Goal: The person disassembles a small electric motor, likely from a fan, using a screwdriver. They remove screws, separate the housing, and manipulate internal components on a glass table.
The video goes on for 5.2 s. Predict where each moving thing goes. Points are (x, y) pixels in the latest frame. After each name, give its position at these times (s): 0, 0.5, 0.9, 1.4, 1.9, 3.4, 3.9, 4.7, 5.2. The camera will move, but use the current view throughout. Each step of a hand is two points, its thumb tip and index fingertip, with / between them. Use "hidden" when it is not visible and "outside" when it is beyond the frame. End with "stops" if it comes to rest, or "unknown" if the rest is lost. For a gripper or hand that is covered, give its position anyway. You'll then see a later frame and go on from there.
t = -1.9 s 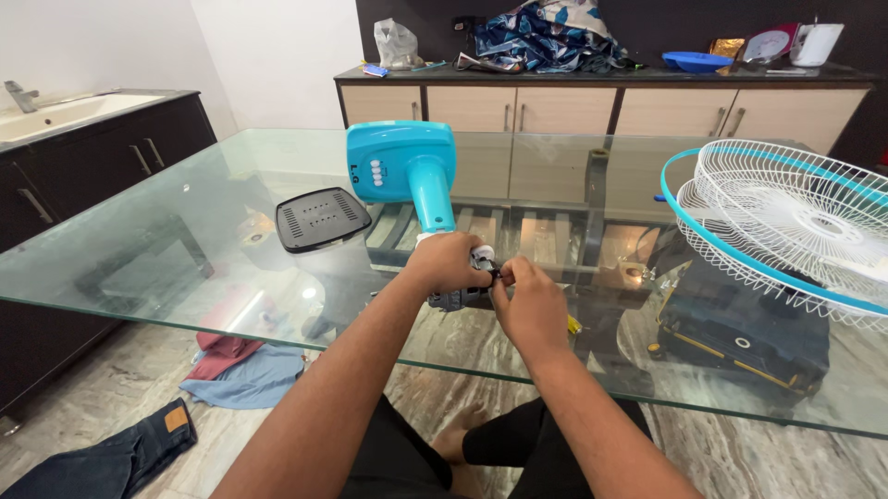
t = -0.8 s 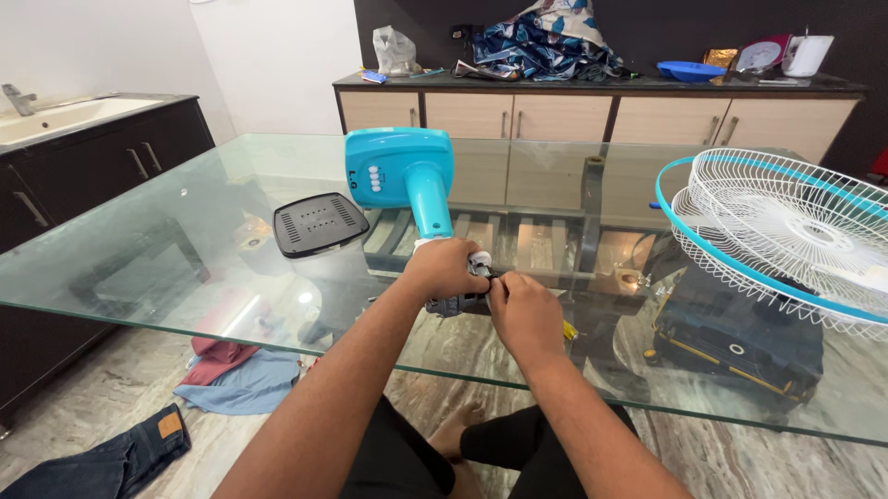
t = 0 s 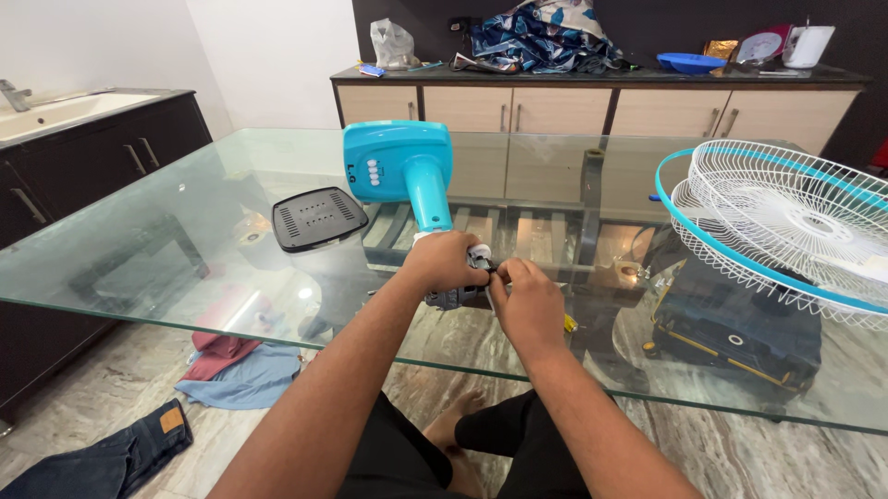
teal fan stand with exposed motor: (427, 200) (427, 199) (425, 198) (426, 198) (419, 170) (391, 143) (396, 160) (414, 175) (421, 194)
left hand: (482, 280)/(473, 255) (482, 280)/(474, 250) (481, 279)/(472, 250) (479, 279)/(472, 251) (479, 257)/(466, 236) (460, 255)/(453, 224) (473, 261)/(461, 217) (486, 265)/(473, 247) (490, 281)/(477, 264)
right hand: (492, 277)/(502, 278) (493, 279)/(502, 273) (492, 275)/(499, 273) (491, 278)/(500, 278) (488, 253)/(498, 253) (473, 250)/(486, 252) (485, 249)/(499, 254) (499, 249)/(507, 251) (506, 267)/(511, 270)

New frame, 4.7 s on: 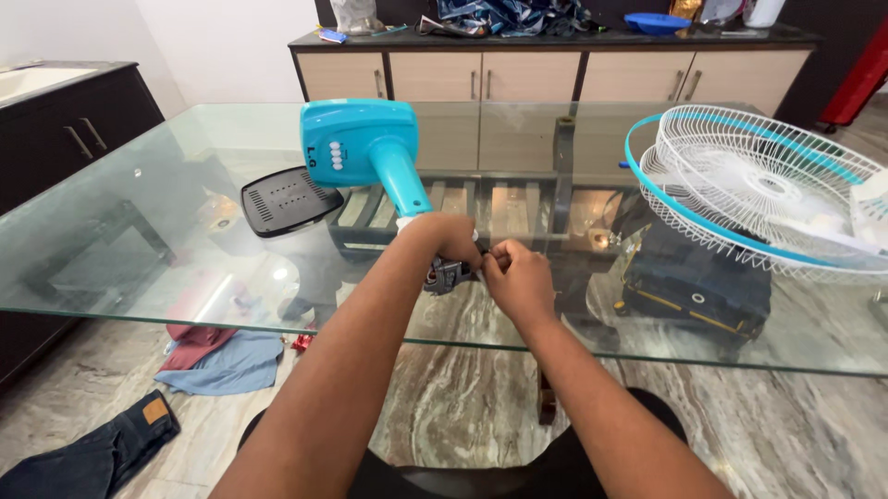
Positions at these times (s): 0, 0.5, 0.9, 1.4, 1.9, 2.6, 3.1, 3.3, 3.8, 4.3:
teal fan stand with exposed motor: (400, 183) (407, 202) stops
yellow-handled screwdriver: hidden hidden hidden hidden hidden hidden hidden hidden (516, 285) (504, 302)
left hand: (474, 271)/(460, 252) (478, 287)/(464, 269) (480, 286)/(467, 260) (483, 286)/(469, 261) (480, 286)/(467, 264) (475, 284)/(478, 251) (476, 285)/(465, 262) (474, 285)/(464, 261) (470, 283)/(472, 249) (470, 282)/(472, 247)
right hand: (487, 256)/(494, 258) (493, 274)/(499, 276) (493, 276)/(498, 276) (495, 276)/(497, 281) (512, 271)/(508, 267) (497, 275)/(495, 270) (502, 296)/(493, 282) (511, 296)/(501, 275) (521, 295)/(531, 295) (504, 305)/(512, 301)

